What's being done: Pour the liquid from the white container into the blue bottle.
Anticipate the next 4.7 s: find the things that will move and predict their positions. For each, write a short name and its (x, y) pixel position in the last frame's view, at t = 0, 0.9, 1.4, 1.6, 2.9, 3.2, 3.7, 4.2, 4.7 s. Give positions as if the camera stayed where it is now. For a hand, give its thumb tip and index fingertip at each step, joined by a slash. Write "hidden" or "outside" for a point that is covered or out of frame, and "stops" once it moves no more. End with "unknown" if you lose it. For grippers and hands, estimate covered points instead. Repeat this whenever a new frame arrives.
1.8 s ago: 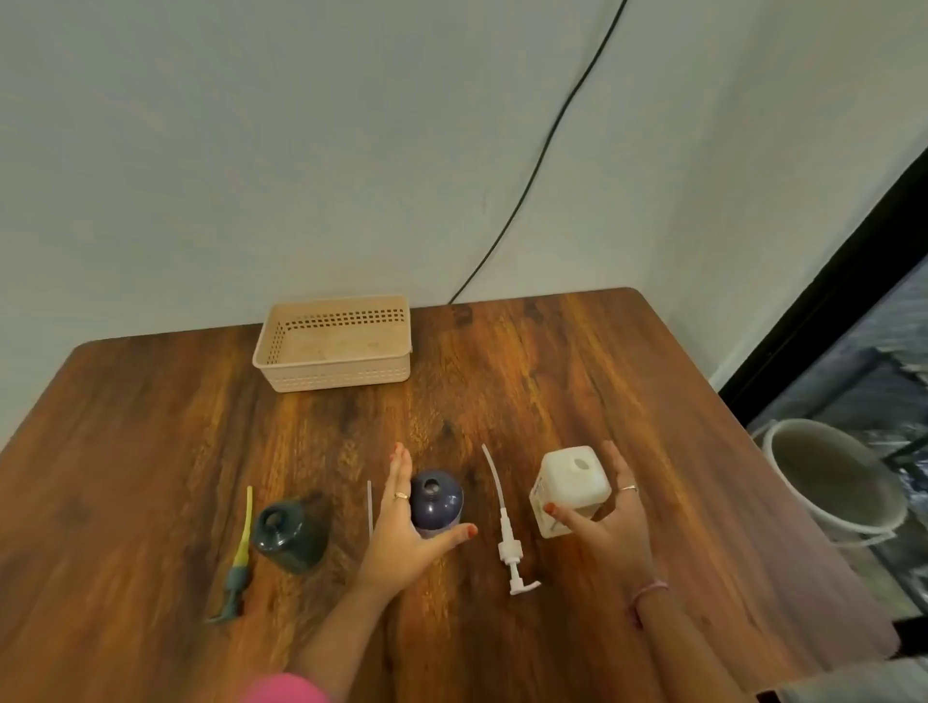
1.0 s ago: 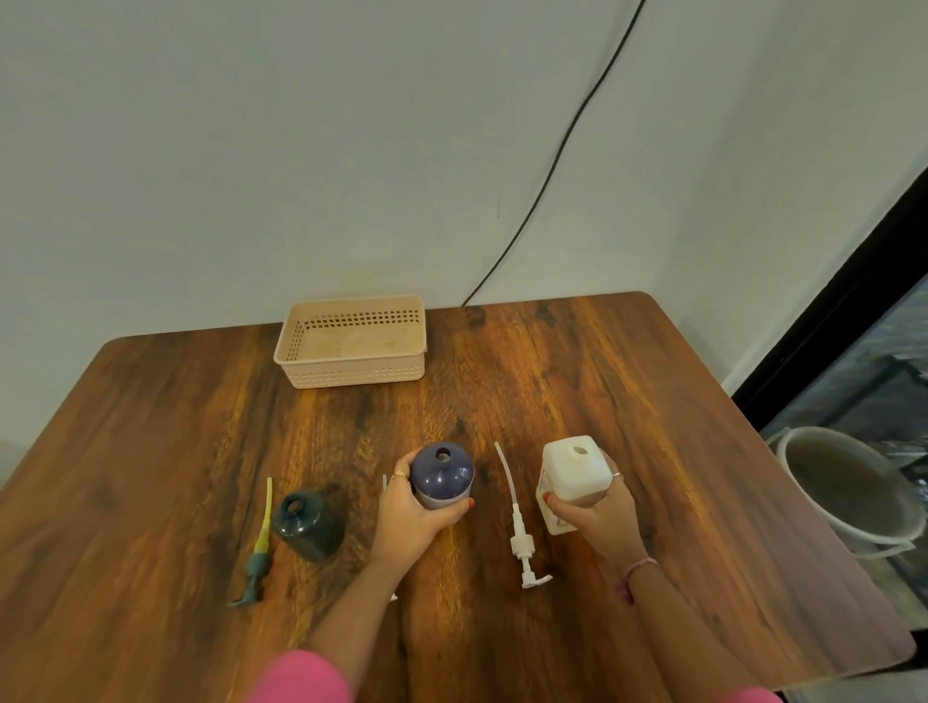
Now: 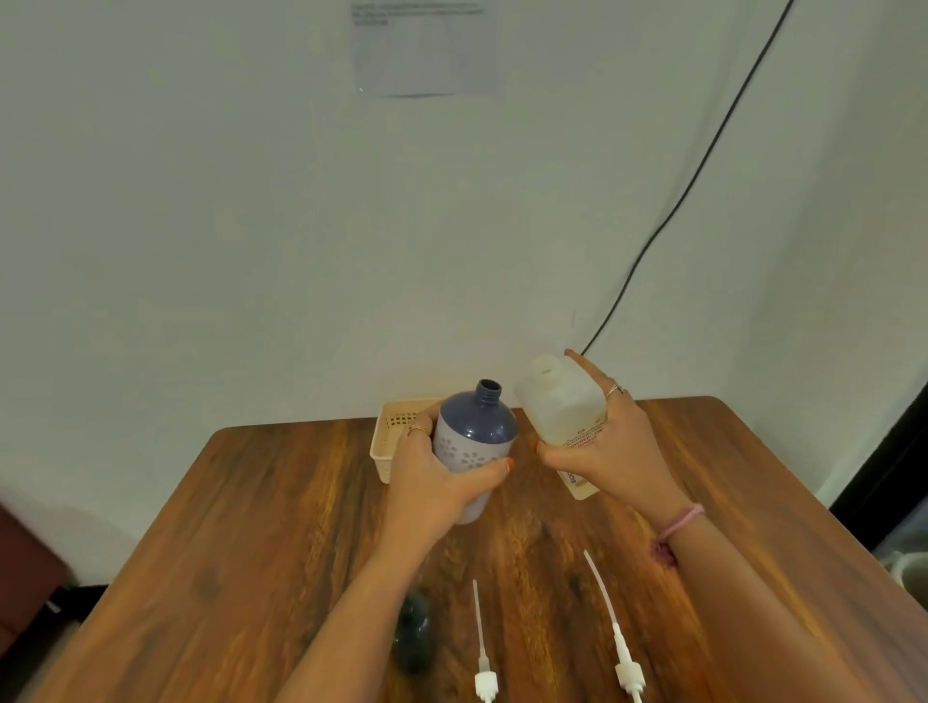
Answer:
white square plastic container: (567, 415) (511, 337) (514, 331) (517, 330) (524, 321) stops
blue bottle with flower pattern: (471, 446) (420, 399) (424, 399) (426, 397) (430, 396) (433, 399) stops
left hand: (510, 464)/(459, 405) (468, 412)/(407, 349) (472, 415)/(408, 350) (475, 413)/(412, 348) (480, 411)/(417, 346) (483, 414)/(420, 349) stops
right hand: (536, 449)/(559, 351) (498, 388)/(495, 262) (503, 384)/(498, 255) (508, 382)/(502, 255) (521, 375)/(505, 247) (523, 377)/(503, 251) stops

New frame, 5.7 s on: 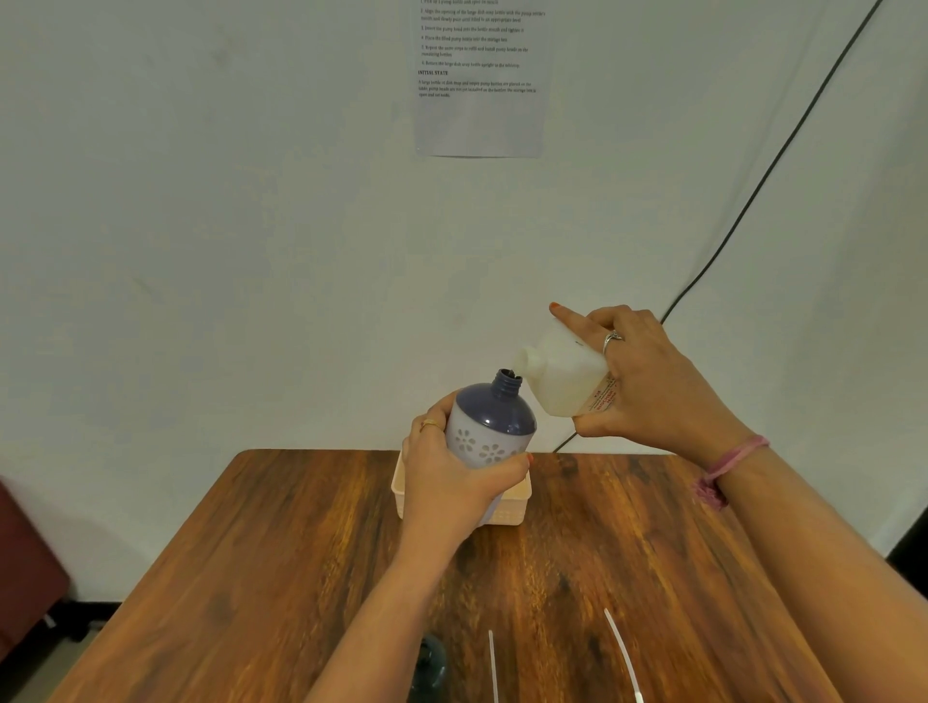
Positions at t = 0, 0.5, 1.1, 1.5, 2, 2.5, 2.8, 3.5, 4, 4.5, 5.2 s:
white square plastic container: (579, 373) (580, 372) (581, 372) (583, 372) (586, 373) (586, 373) (587, 372) (592, 370) (594, 369) (604, 369) (628, 380)
blue bottle with flower pattern: (487, 442) (490, 441) (490, 442) (491, 442) (493, 443) (494, 443) (494, 442) (500, 443) (503, 442) (511, 439) (539, 443)
left hand: (536, 459)/(474, 391) (537, 459)/(474, 392) (539, 460)/(476, 392) (540, 463)/(477, 391) (542, 463)/(480, 393) (543, 465)/(480, 393) (544, 464)/(483, 394) (549, 463)/(487, 392) (552, 462)/(489, 391) (561, 457)/(497, 388) (590, 466)/(527, 396)
right hand: (576, 425)/(559, 305) (578, 426)/(561, 305) (579, 425)/(563, 305) (581, 426)/(564, 305) (583, 425)/(566, 303) (584, 425)/(565, 305) (584, 424)/(567, 304) (589, 422)/(569, 302) (593, 422)/(573, 302) (600, 421)/(583, 302) (623, 430)/(612, 313)

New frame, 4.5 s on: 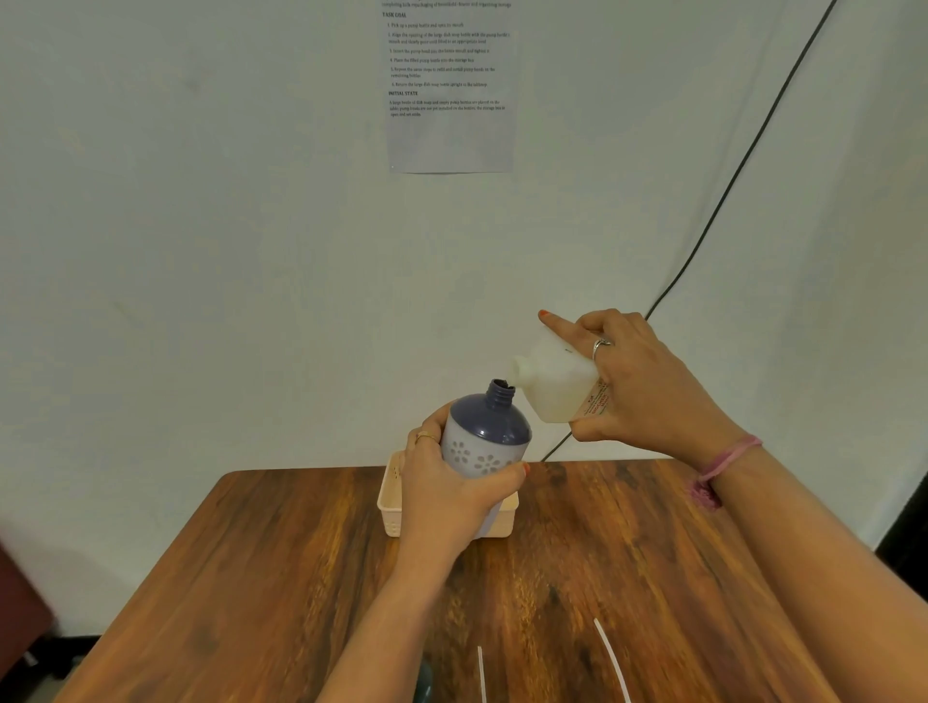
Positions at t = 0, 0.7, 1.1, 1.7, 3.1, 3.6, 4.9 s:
white square plastic container: (573, 378) (597, 388) (608, 388) (615, 381) (608, 377) (611, 381) (689, 563)
blue bottle with flower pattern: (483, 452) (517, 454) (532, 455) (538, 451) (528, 452) (528, 457) (570, 601)
left hand: (531, 468)/(469, 401) (560, 476)/(498, 408) (571, 475)/(507, 409) (577, 472)/(513, 405) (570, 474)/(510, 406) (568, 475)/(506, 408) (594, 627)/(536, 554)
right hand: (572, 430)/(549, 313) (595, 438)/(578, 323) (609, 435)/(586, 323) (618, 431)/(593, 317) (613, 428)/(584, 313) (615, 429)/(589, 315) (667, 597)/(690, 515)

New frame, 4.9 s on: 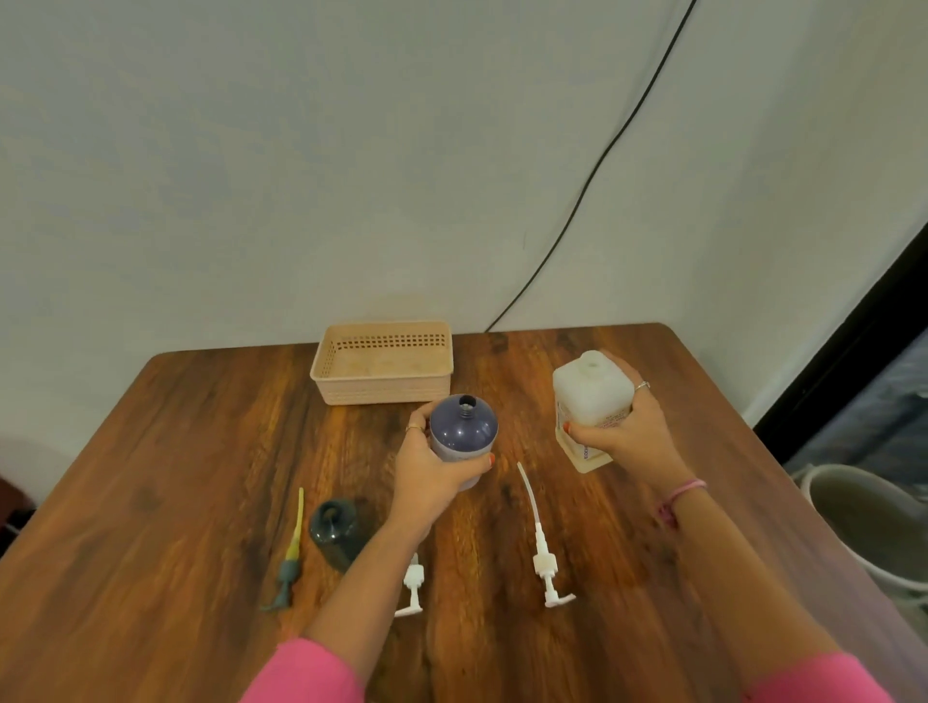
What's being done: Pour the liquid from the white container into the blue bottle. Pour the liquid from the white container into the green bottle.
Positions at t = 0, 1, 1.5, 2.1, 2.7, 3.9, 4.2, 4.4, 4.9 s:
white square plastic container: (592, 406) (606, 497) (605, 497) (606, 497) (592, 380) (470, 113) (465, 108) (463, 101) (468, 92)
blue bottle with flower pattern: (461, 439) (486, 507) (462, 488) stops
translucent green bottle: (339, 533) (339, 533) (339, 533) (335, 532) (360, 400) (357, 200) (356, 200) (348, 196) (344, 197)
left hand: (496, 464)/(447, 406) (511, 532)/(462, 487) (456, 543)/(392, 476) (368, 545)/(313, 514) (393, 422)/(338, 380) (419, 225)/(339, 161) (416, 224)/(329, 155) (411, 222)/(330, 158) (404, 222)/(326, 155)
right hand: (568, 436)/(599, 363) (585, 519)/(617, 467) (581, 513)/(625, 467) (579, 501)/(616, 480) (563, 383)/(616, 350) (437, 179)/(461, 37) (443, 174)/(456, 22) (444, 167)/(453, 11) (447, 158)/(451, 8)

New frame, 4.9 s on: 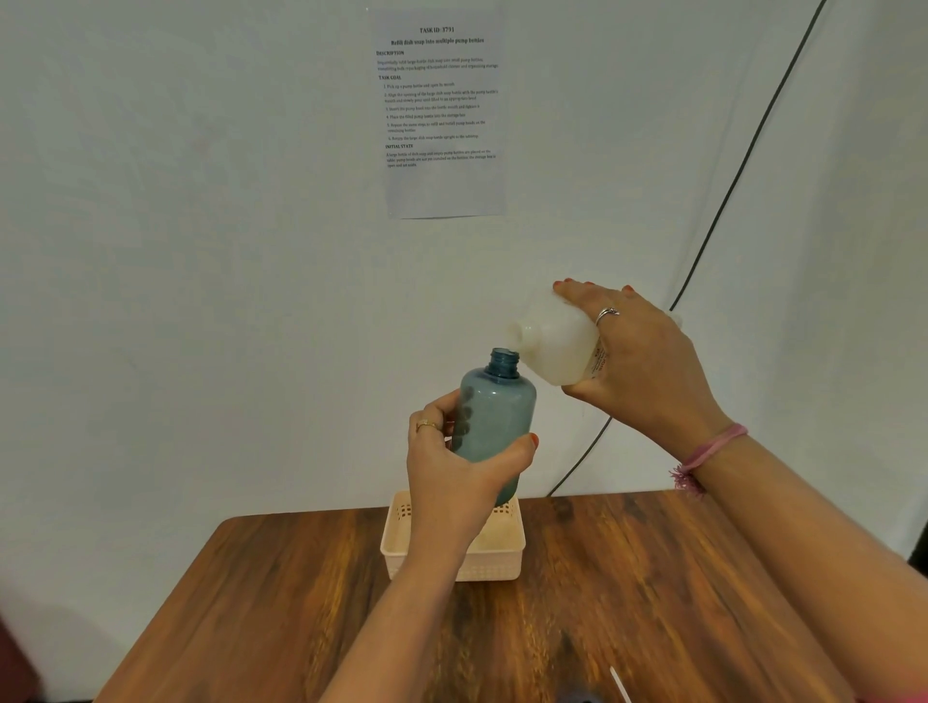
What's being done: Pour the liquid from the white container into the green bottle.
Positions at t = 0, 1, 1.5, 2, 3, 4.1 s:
white square plastic container: (577, 338) (578, 325) (579, 322) (583, 319) (584, 315) (589, 310)
right hand: (558, 381)/(564, 288) (559, 368)/(562, 278) (560, 365)/(564, 274) (563, 363)/(565, 271) (566, 360)/(564, 270) (567, 349)/(567, 267)

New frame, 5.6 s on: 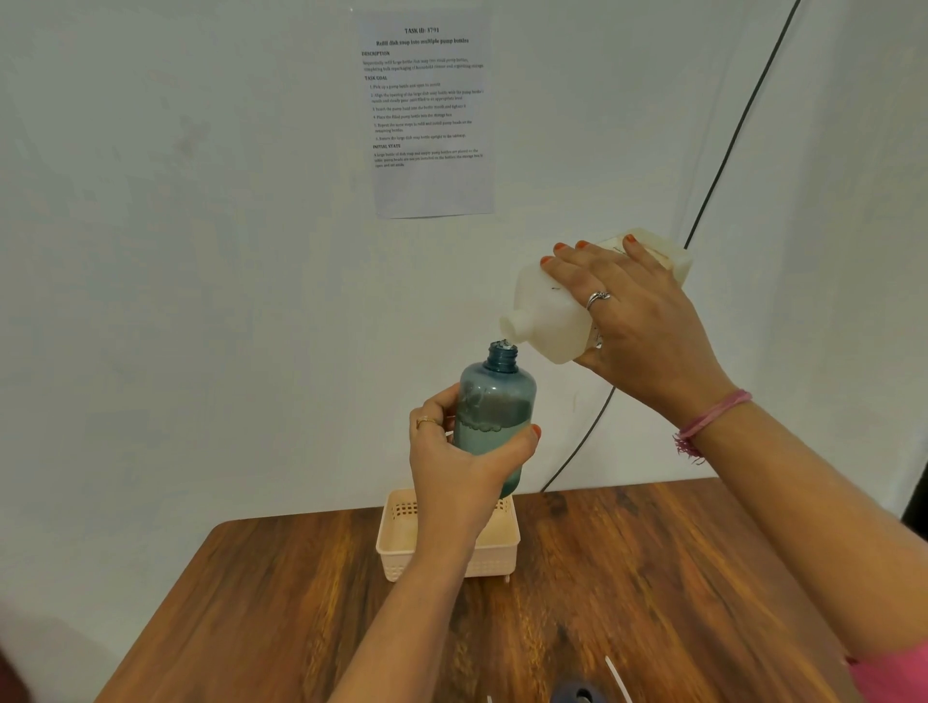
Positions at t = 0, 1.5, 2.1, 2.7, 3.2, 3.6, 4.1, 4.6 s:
white square plastic container: (583, 302) (583, 307) (572, 345) (596, 431) (637, 535) (650, 578) (664, 612) (704, 653)
translucent green bottle: (494, 419) (496, 418) (499, 427) (486, 484) (449, 603) (436, 696) outside outside
left hand: (539, 434)/(475, 386) (544, 434)/(478, 386) (542, 440)/(479, 398) (521, 507)/(462, 458) (481, 627)/(429, 580) outside/(419, 676) outside outside
right hand: (567, 338)/(559, 261) (563, 347)/(559, 267) (562, 389)/(567, 298) (568, 458)/(598, 393) (608, 543)/(642, 492) (622, 592)/(663, 539) (642, 626)/(683, 579) (675, 661)/(723, 619)

